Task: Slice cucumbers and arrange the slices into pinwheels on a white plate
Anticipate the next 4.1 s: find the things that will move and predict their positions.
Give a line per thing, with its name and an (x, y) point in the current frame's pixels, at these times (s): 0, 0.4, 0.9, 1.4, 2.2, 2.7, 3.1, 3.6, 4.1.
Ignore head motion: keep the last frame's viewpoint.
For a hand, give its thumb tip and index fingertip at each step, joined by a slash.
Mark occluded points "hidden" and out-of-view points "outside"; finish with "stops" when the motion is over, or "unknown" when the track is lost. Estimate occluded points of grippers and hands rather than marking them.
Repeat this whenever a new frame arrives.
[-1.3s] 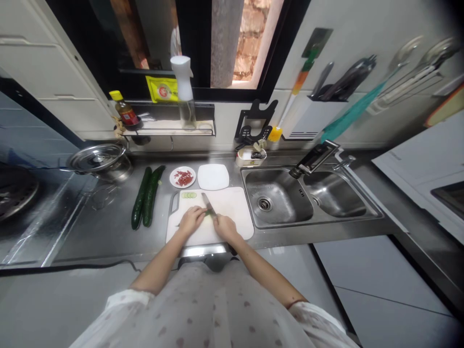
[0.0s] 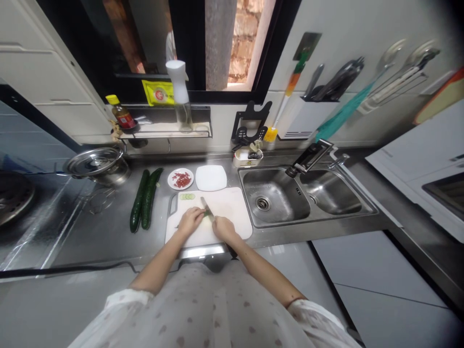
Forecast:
kitchen knife with black handle: (210, 213) (207, 209) (213, 222) (210, 215) (213, 222) (209, 217) (214, 224) (211, 220) (214, 226)
right hand: (216, 221)/(214, 222) (213, 217)/(212, 218) (219, 229)/(218, 231) (216, 224)/(214, 224) (219, 230)/(217, 230) (215, 224)/(214, 225) (219, 231)/(218, 232) (217, 228)/(215, 228) (219, 234)/(218, 234)

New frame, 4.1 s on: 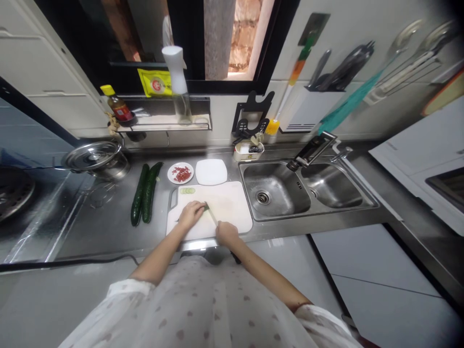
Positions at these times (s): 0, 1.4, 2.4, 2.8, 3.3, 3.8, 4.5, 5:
kitchen knife with black handle: (215, 219) (212, 214) (210, 209) (217, 221) (225, 220) (223, 221) (225, 224) (226, 224)
thin cucumber slice: hidden hidden hidden hidden hidden (210, 214) (204, 218) (187, 197)
left hand: (203, 208)/(207, 205) (203, 209)/(207, 206) (204, 209)/(208, 206) (204, 208)/(207, 205) (201, 204)/(201, 198) (210, 216)/(211, 214) (204, 219)/(203, 218) (189, 199)/(190, 197)
right hand: (220, 227)/(219, 227) (218, 222)/(217, 223) (216, 218)/(215, 218) (223, 229)/(221, 229) (232, 225)/(230, 225) (230, 225)/(225, 214) (234, 229)/(228, 219) (238, 232)/(233, 220)

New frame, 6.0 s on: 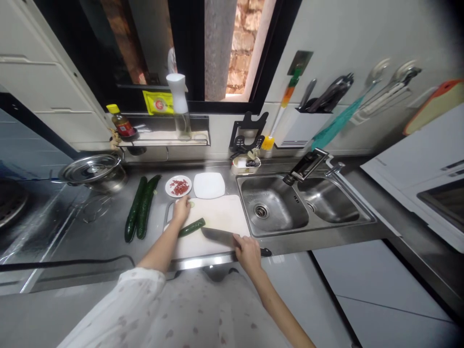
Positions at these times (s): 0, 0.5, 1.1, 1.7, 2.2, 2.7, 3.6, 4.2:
kitchen knife with black handle: (228, 239) (225, 232) (210, 218) (207, 219) (207, 220) (210, 226) (209, 227) (211, 233)
left hand: (188, 204)/(190, 198) (190, 208)/(190, 206) (200, 224)/(203, 220) stops
right hand: (239, 247)/(234, 235) (236, 241)/(231, 233) (216, 228)/(215, 229) (214, 230)/(212, 228) (213, 230)/(212, 228) (216, 236)/(213, 236) (216, 238)/(213, 237) (217, 243)/(215, 243)

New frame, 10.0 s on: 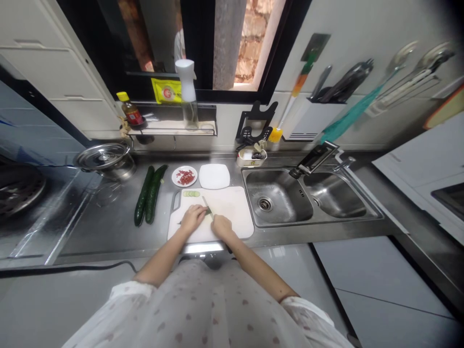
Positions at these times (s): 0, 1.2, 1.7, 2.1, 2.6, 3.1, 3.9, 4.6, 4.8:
kitchen knife with black handle: (210, 212) (225, 222) (226, 219) (228, 221) (232, 222) (232, 221) (231, 221) (229, 218) (226, 211)
thin cucumber slice: hidden (209, 213) (210, 212) (210, 214) (200, 196) stops
left hand: (205, 212)/(209, 209) (198, 208)/(200, 204) (208, 212)/(208, 207) (210, 214)/(210, 213) (199, 196)/(198, 195) (196, 194)/(197, 192) (197, 195)/(199, 194) (195, 203)/(197, 200) (198, 208)/(200, 207)
right hand: (216, 222)/(214, 221) (236, 227)/(231, 217) (236, 225)/(231, 213) (238, 227)/(233, 215) (241, 229)/(237, 217) (241, 228)/(238, 217) (241, 229)/(237, 217) (238, 226)/(235, 216) (234, 218)/(231, 214)

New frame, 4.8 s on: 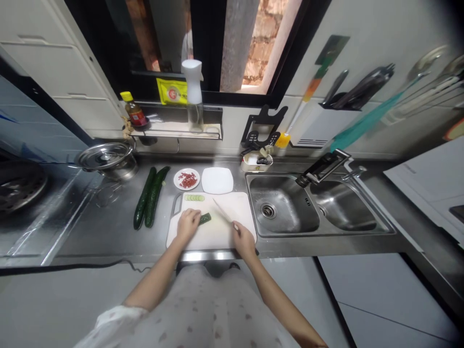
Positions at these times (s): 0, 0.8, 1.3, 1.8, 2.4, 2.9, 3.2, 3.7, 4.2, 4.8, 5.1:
kitchen knife with black handle: (228, 218) (218, 213) (213, 215) (213, 215) (218, 229) (218, 229) (216, 225) (218, 230) stops
left hand: (199, 214)/(201, 213) (207, 221)/(208, 216) stops
right hand: (235, 227)/(233, 222) (220, 222)/(220, 224) (218, 225)/(218, 227) (218, 227)/(218, 228) (223, 238)/(222, 240) (224, 239)/(222, 239) (222, 235)/(220, 235) (224, 241)/(222, 241) (223, 238)/(221, 238) (221, 236)/(219, 235) (223, 239)/(221, 239)

